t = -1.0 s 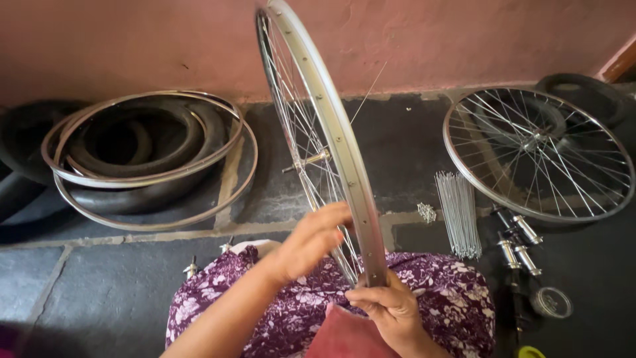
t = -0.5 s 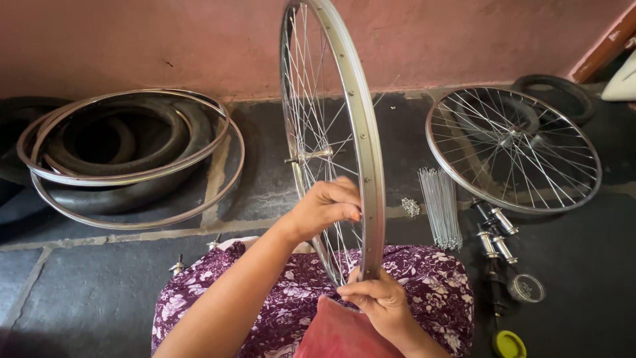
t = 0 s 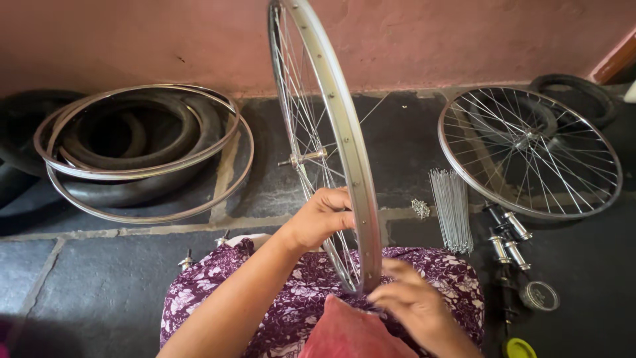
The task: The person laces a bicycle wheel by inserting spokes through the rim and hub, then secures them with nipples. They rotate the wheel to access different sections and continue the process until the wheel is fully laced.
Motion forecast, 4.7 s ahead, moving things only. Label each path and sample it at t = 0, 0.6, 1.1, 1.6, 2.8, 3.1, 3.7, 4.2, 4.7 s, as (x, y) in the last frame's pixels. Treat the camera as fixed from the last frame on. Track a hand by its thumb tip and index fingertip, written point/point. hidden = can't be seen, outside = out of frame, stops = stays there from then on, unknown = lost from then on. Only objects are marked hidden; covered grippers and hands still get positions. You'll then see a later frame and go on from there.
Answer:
partly laced silver bicycle wheel: (322, 151) (318, 158) (319, 155) (319, 155) (318, 155) (318, 154) (316, 153) (288, 145) (288, 131)
left hand: (359, 222)/(368, 219) (362, 227)/(369, 225) (363, 227)/(370, 224) (363, 227)/(371, 224) (361, 227)/(374, 221) (358, 226)/(372, 219) (362, 224)/(374, 226) (286, 219)/(280, 185) (222, 175)/(227, 150)
right hand: (377, 305)/(373, 299) (382, 242)/(385, 233) (375, 234)/(380, 229) (374, 237)/(374, 232) (359, 278)/(397, 250) (360, 278)/(395, 252) (358, 278)/(391, 250) (292, 295)/(288, 257) (317, 203)/(308, 187)

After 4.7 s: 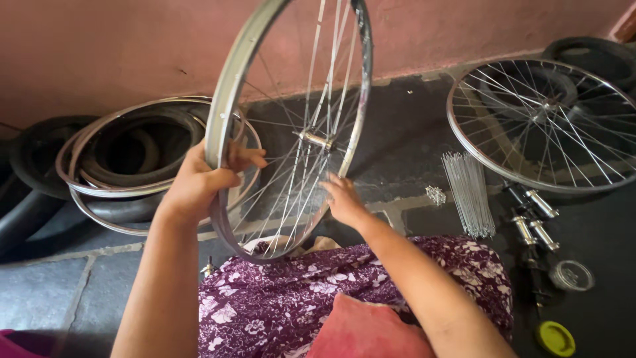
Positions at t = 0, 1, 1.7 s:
left hand: (236, 183)/(237, 157) (254, 205)/(261, 168) (254, 238)/(261, 204)
right hand: (332, 199)/(322, 184) (290, 143)/(277, 125) (291, 133)/(288, 128)

